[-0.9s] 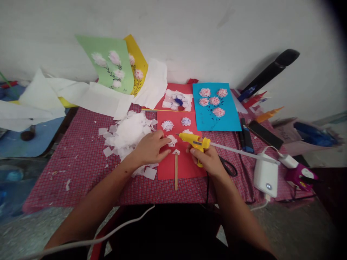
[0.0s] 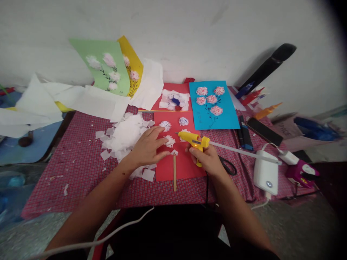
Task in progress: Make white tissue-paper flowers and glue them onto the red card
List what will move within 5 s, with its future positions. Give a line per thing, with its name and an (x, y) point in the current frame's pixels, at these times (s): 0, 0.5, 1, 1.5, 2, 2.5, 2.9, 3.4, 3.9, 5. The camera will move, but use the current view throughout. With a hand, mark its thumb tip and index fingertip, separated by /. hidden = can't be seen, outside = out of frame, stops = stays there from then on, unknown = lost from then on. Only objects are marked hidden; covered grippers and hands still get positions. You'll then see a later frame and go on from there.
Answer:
yellow hot glue gun: (194, 140) (191, 142) (190, 143) (189, 141) (185, 139) stops
left hand: (169, 153)/(169, 142) (166, 151)/(165, 144) (167, 154)/(167, 145) (164, 149)/(160, 143) (162, 152)/(160, 142) stops
right hand: (189, 148)/(188, 149) (187, 150)/(186, 151) (186, 150)/(186, 153) (184, 149)/(189, 155) (181, 147)/(188, 153) stops

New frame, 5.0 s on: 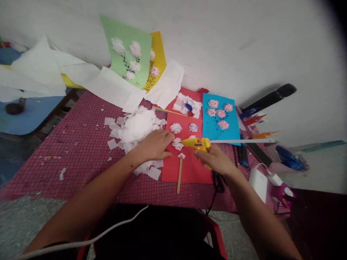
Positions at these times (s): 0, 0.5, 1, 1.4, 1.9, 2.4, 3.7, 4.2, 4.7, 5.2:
yellow hot glue gun: (197, 144) (199, 144) (196, 145) (194, 145) (195, 145) (198, 144) (208, 152) (234, 161) (225, 154) (224, 155)
right hand: (194, 152)/(198, 158) (194, 151)/(198, 158) (192, 153)/(194, 157) (191, 152)/(192, 157) (192, 153)/(194, 157) (194, 151)/(198, 157) (202, 161)/(205, 164) (233, 163)/(227, 168) (227, 156)/(223, 158) (185, 179)/(179, 175)

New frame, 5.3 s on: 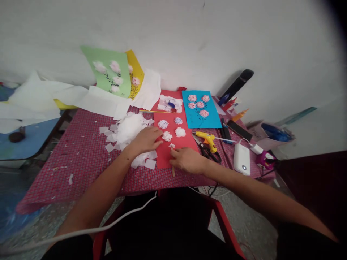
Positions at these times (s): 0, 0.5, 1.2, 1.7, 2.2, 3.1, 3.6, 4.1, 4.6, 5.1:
wooden craft stick: (173, 162) (176, 161) (186, 142) (177, 123) (173, 125) (173, 127) (177, 124) (168, 148) (171, 146) (177, 138)
small white tissue piece: (172, 146) (176, 144) (174, 146) (168, 133) (167, 135) (167, 135) hidden hidden hidden hidden
small white tissue piece: hidden hidden hidden hidden hidden hidden hidden (153, 153) (156, 153) (158, 144)
left hand: (162, 141)/(161, 138) (166, 145)/(167, 141) (173, 147)/(170, 149) (167, 138)/(166, 130) (166, 139)/(166, 132) (162, 137)/(165, 135) (157, 134)/(161, 132) (150, 145)/(152, 147) (149, 150)/(153, 150) (157, 148)/(161, 144)
right hand: (173, 165)/(173, 164) (179, 162)/(175, 162) (184, 144)/(180, 144) (174, 123)/(174, 126) (170, 127)/(171, 130) (169, 129)/(169, 133) (174, 127)/(173, 129) (163, 151)/(160, 153) (167, 146)/(165, 149) (175, 138)/(173, 139)

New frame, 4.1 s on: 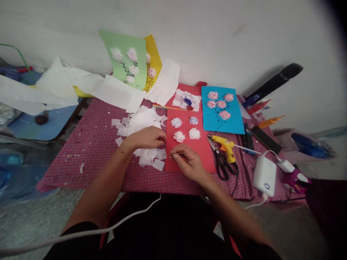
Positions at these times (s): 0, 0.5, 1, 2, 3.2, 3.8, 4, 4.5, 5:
wooden craft stick: (181, 152) (185, 151) (191, 143) (190, 160) (208, 139) (202, 127) (201, 125) (198, 128) (196, 129)
small white tissue piece: (162, 154) (166, 153) (169, 146) (171, 155) (186, 142) (183, 135) (184, 135) (182, 138) (182, 136)
left hand: (160, 144)/(162, 146) (159, 150)/(162, 150) (168, 149)/(172, 146) (171, 157)/(181, 157) (177, 144)/(184, 138) (176, 143)/(180, 136) stops
right hand: (174, 155)/(171, 156) (180, 150)/(177, 153) (189, 142)/(187, 142) (185, 161)/(182, 160) (202, 137)/(200, 138) (195, 126)/(195, 129) (193, 124)/(195, 130) (191, 126)/(192, 131) (189, 130)/(188, 134)

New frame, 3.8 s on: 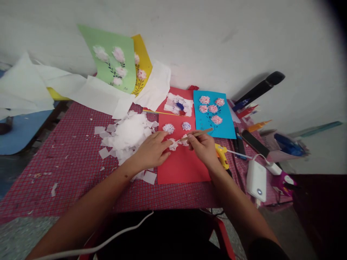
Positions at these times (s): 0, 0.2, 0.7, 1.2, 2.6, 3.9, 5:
wooden craft stick: (195, 136) (195, 133) (191, 135) (189, 137) (188, 139) (198, 145) (196, 133)
left hand: (168, 152)/(173, 144) (169, 152)/(173, 143) (168, 152)/(173, 142) (167, 152)/(174, 142) (169, 151)/(174, 141) (176, 152)/(174, 156) (176, 141)/(178, 142)
right hand: (188, 134)/(188, 137) (186, 133)/(188, 138) (184, 134)/(185, 139) (182, 138)/(181, 142) (181, 139)/(180, 144) (189, 143)/(188, 148) (184, 134)/(182, 140)

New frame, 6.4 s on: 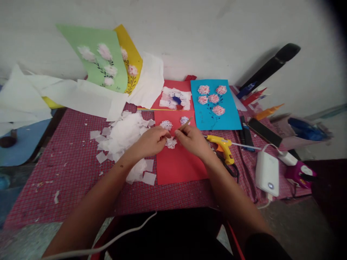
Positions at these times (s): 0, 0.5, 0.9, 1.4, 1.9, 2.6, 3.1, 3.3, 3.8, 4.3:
left hand: (164, 138)/(170, 140) (164, 146)/(169, 146) (164, 147)/(167, 148) (163, 145)/(167, 146) (162, 145)/(166, 146) (165, 144)/(171, 142) (163, 143)/(166, 144) stops

